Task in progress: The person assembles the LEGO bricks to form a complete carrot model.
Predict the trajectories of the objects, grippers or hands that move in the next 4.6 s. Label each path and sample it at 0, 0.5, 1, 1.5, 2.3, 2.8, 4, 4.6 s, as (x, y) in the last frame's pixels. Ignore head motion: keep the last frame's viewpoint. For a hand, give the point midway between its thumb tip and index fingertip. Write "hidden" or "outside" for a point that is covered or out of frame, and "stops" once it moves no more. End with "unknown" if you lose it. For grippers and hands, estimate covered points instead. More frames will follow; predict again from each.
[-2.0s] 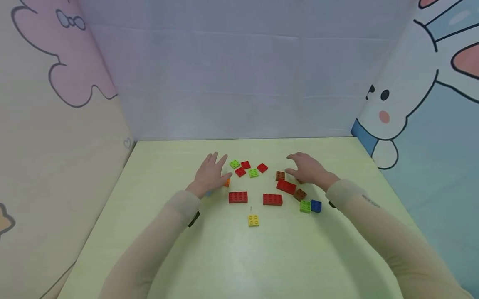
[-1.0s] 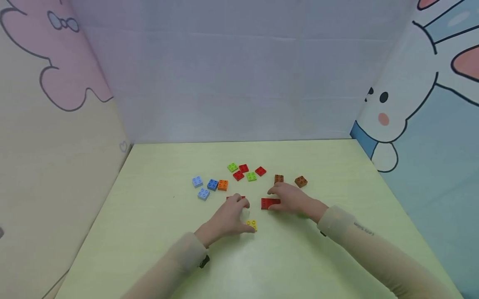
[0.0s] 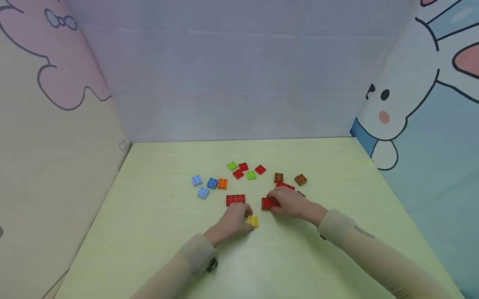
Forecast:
long red brick: (270, 203) (265, 207) (259, 215) (257, 214) stops
right hand: (268, 205) (262, 210) (256, 216) stops

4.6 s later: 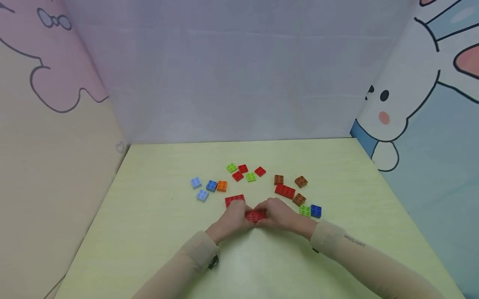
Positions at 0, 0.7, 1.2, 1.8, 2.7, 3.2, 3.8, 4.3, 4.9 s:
long red brick: (285, 191) (285, 191) (285, 191) (284, 189) (279, 191) (273, 203) (269, 211) stops
right hand: (253, 218) (257, 208) (276, 190) (280, 190) (273, 191) (267, 205) (263, 213) stops

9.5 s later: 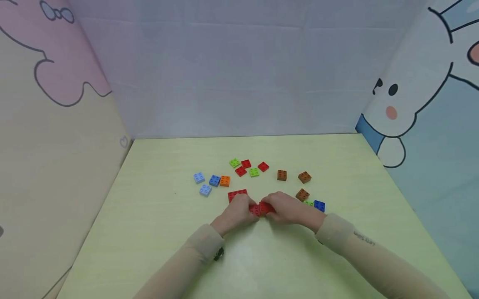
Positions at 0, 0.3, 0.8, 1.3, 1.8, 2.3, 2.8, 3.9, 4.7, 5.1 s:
long red brick: (237, 194) (237, 194) (237, 194) (237, 194) (241, 195) (240, 198) (242, 199) (252, 207) stops
left hand: (257, 216) (258, 216) (255, 214) (242, 198) (243, 197) (243, 200) (246, 202) (255, 211) stops

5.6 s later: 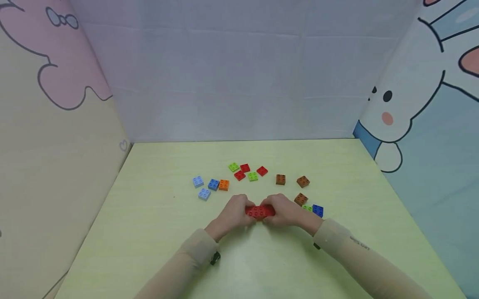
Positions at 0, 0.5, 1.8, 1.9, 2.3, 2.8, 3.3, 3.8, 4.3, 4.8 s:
lime green square brick: (308, 208) (308, 208) (308, 208) (308, 208) (308, 208) (308, 208) (306, 211) (304, 213) (298, 206) (287, 204)
right hand: (260, 216) (260, 216) (266, 202) (270, 199) (284, 201) (295, 208) (300, 213) (298, 212) (292, 206) (282, 204)

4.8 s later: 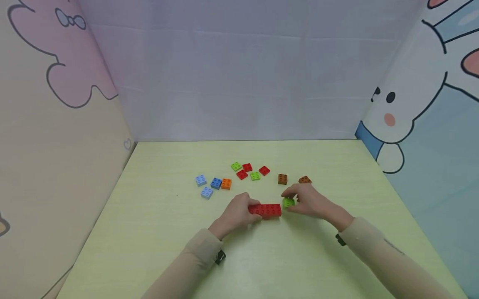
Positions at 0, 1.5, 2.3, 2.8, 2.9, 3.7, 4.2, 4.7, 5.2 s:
lime green square brick: (289, 203) (278, 205) stops
right hand: (283, 203) (272, 207) (271, 209) stops

